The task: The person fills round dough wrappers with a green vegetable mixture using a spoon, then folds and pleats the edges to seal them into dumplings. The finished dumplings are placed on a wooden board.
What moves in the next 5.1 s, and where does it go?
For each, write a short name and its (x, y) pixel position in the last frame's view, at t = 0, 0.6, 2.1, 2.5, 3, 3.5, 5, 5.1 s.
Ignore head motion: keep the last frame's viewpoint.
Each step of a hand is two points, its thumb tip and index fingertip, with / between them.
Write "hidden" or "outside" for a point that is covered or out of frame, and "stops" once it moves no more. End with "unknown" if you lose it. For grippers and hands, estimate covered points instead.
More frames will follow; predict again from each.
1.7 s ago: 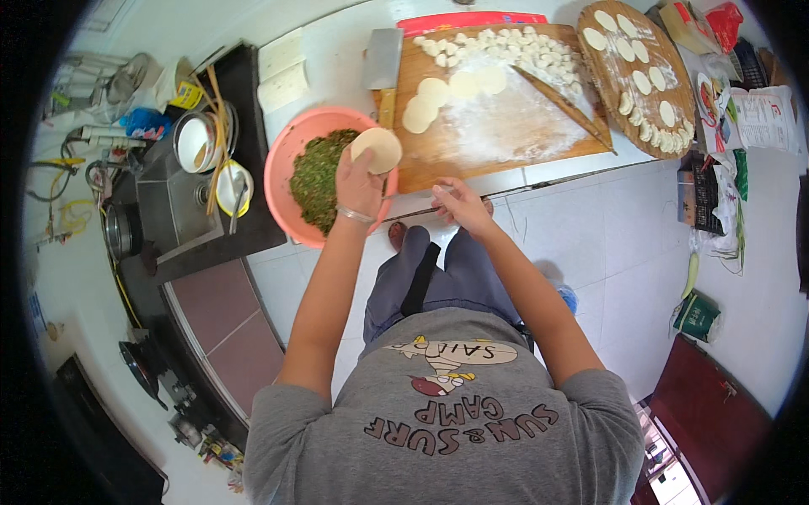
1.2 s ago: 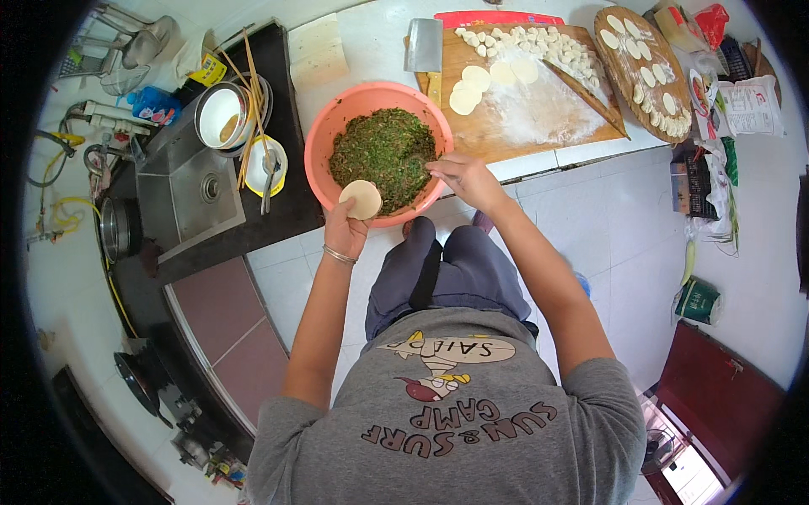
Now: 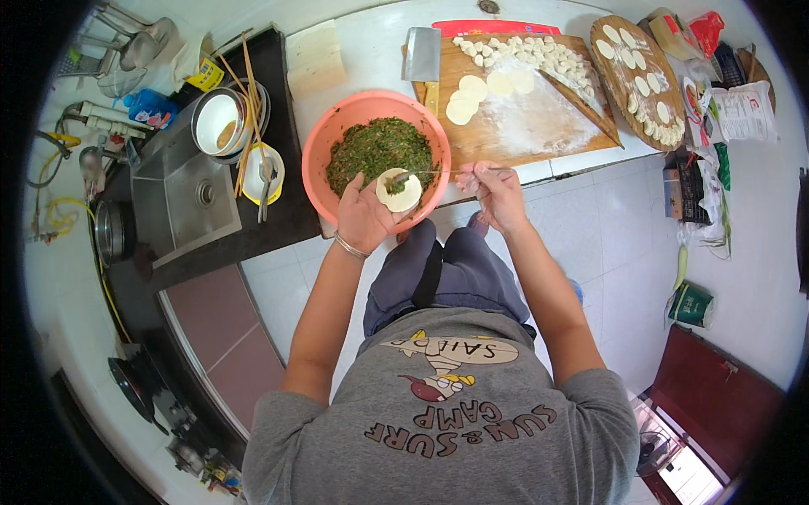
round dough wrapper (dumpling): (398, 189) (400, 189) (408, 184) (396, 185) (483, 183) (605, 213) (652, 202) (650, 200)
metal spoon: (436, 173) (463, 172) (448, 166) (444, 164) (522, 185) stops
left hand: (360, 173)/(403, 169) (369, 170)/(405, 164) (375, 165)/(414, 163) (362, 170)/(399, 162) (450, 148)/(495, 164) (595, 180)/(609, 194) (653, 169)/(651, 187) (652, 170)/(649, 186)
right hand: (479, 166)/(466, 168) (505, 167)/(493, 168) (473, 156)/(462, 159) (468, 160)/(458, 160) (511, 198)/(519, 187) (614, 231)/(620, 225) (656, 217)/(665, 214) (655, 215)/(663, 215)

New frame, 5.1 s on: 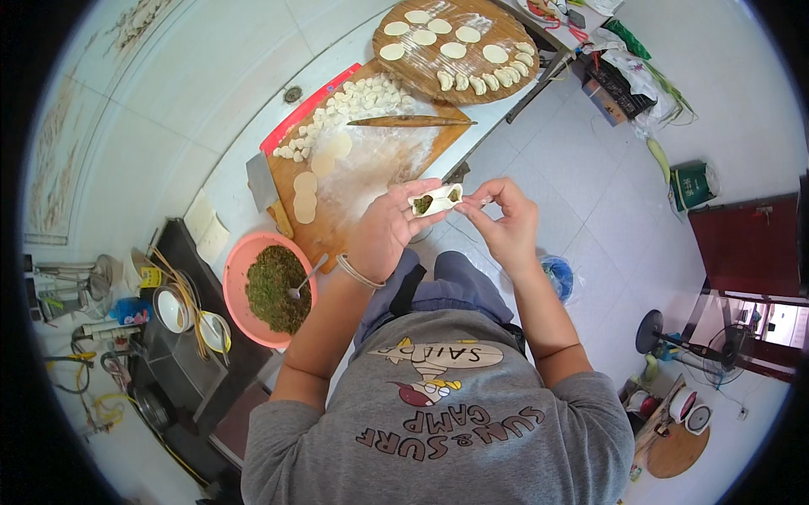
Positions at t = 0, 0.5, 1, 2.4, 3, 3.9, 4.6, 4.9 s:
round dough wrapper (dumpling): (436, 199) (431, 204) (439, 202) (437, 202) (443, 200) (455, 209) (451, 216) (449, 214)
left hand: (394, 183)/(435, 182) (402, 189)/(434, 186) (409, 190)/(441, 186) (414, 185)/(444, 183) (413, 176)/(460, 177) (431, 192)/(468, 188) stops
right hand: (462, 205)/(472, 197) (453, 207)/(465, 193) (460, 206)/(469, 202) (460, 203)/(462, 195) (463, 208)/(465, 191) (466, 216)/(468, 200) (460, 214)/(460, 203) (457, 219)/(459, 208)

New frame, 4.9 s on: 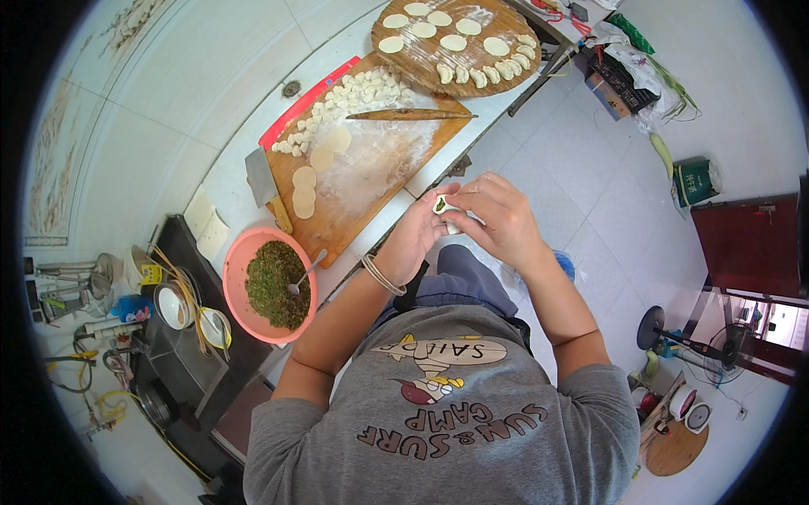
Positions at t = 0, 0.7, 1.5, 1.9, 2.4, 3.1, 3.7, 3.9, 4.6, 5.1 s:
round dough wrapper (dumpling): (447, 211) (449, 220) (456, 226) (459, 220) (441, 195) (434, 186) (431, 193) (436, 196) (445, 200) (450, 207)
left hand: (428, 190)/(463, 188) (431, 188)/(468, 192) (429, 188)/(472, 201) (420, 178)/(472, 196) (395, 166)/(452, 168) (383, 166)/(445, 160) (381, 169)/(441, 169) (391, 172)/(448, 172) (410, 173)/(458, 178) (421, 174)/(466, 183)
right hand: (456, 215)/(457, 205) (455, 212)/(452, 202) (460, 217)/(452, 205) (462, 205)/(447, 186) (456, 188)/(450, 176) (458, 199)/(465, 195) (464, 204)/(462, 196) (461, 204)/(466, 194) (469, 211)/(467, 198) (476, 210)/(472, 202)

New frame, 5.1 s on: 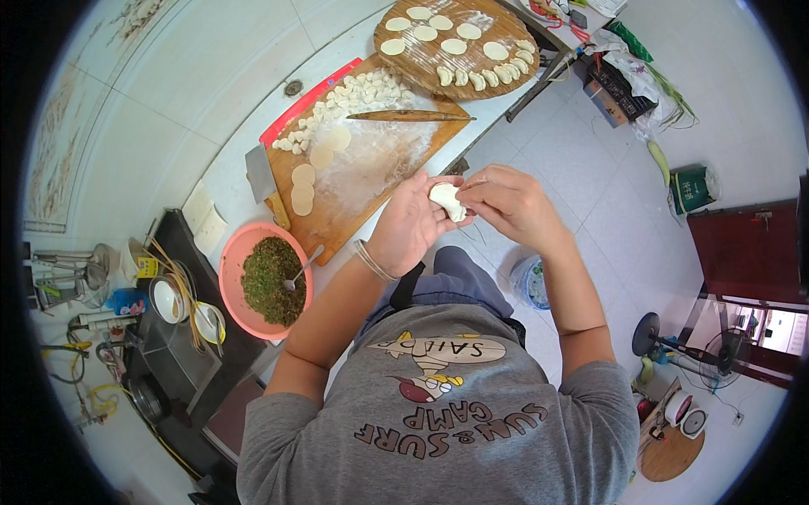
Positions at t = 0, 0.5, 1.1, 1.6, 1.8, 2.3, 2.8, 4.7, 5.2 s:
round dough wrapper (dumpling): (447, 201) (448, 201) (447, 205) (446, 209) (442, 210) (430, 210) (406, 212) (422, 69) (422, 69)
round dough wrapper: (393, 47) (393, 47) (393, 47) (393, 47) (393, 47) (393, 47) (393, 47) (398, 55) (341, 95)
left hand: (420, 168)/(463, 178) (422, 165)/(466, 180) (436, 171)/(469, 185) (434, 170)/(470, 189) (427, 169)/(466, 191) (415, 170)/(456, 197) (388, 164)/(434, 200) (390, 60)/(380, 57) (326, 108)/(328, 104)
right hand: (473, 204)/(468, 196) (475, 201)/(468, 193) (464, 204)/(468, 196) (463, 204)/(459, 193) (462, 205)/(454, 191) (446, 200)/(442, 193) (425, 202)/(411, 190) (473, 85)/(468, 79) (416, 124)/(412, 122)

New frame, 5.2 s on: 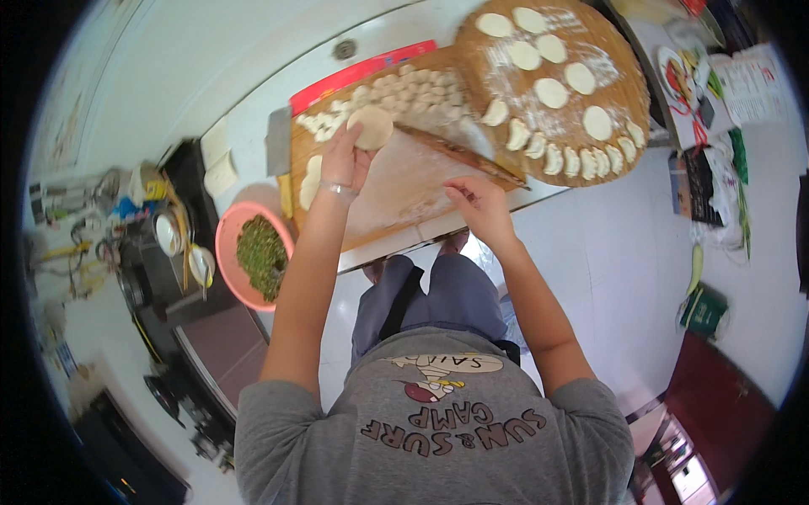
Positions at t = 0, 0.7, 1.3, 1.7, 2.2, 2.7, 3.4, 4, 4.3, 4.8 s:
metal spoon: hidden (271, 280) (270, 297) (267, 302) (280, 287) (263, 287) (274, 282) (267, 304) (273, 294) (287, 272)
round dough wrapper: (370, 128) (235, 294) (244, 304) (248, 304) (245, 303) stops
left hand: (356, 122)/(363, 112) (232, 283)/(244, 272) (246, 290)/(257, 281) (251, 291)/(260, 283) (245, 292)/(254, 283) (241, 280)/(259, 273) (245, 282)/(260, 275) (240, 290)/(251, 281) stops
right hand: (450, 193)/(449, 185) (293, 272)/(292, 268) (291, 291)/(289, 288) (285, 294)/(290, 291) (295, 266)/(297, 272) (291, 268)/(285, 272) (306, 267)/(300, 267) (286, 298)/(286, 295) (288, 282)/(290, 280) (308, 250)/(306, 257)

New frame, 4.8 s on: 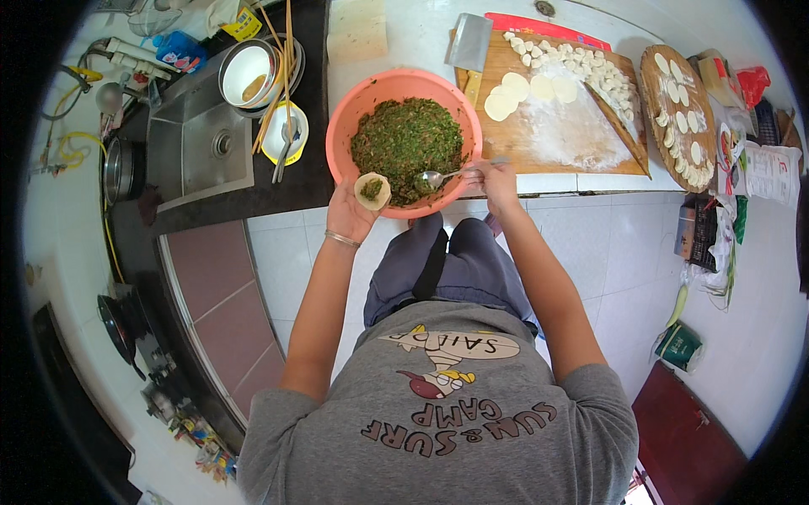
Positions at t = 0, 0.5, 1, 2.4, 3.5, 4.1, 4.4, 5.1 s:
metal spoon: (456, 172) (480, 156) (470, 174) (479, 192) (488, 175) (483, 158) (487, 156) (495, 166)
round dough wrapper: (372, 191) (398, 182) (422, 180) (431, 181) (422, 168) (399, 167) (404, 167) (403, 177)
left hand: (344, 178)/(369, 170) (369, 164)/(398, 160) (389, 153)/(429, 156) (402, 153)/(441, 158) (391, 147)/(427, 147) (368, 151)/(402, 148) (371, 149)/(406, 146) (368, 157)/(405, 155)
right hand: (477, 158)/(468, 165) (504, 150)/(491, 153) (500, 166)/(487, 168) (503, 198)/(494, 199) (504, 169)/(493, 177) (505, 151)/(493, 156) (517, 153)/(503, 156) (519, 161)/(506, 162)

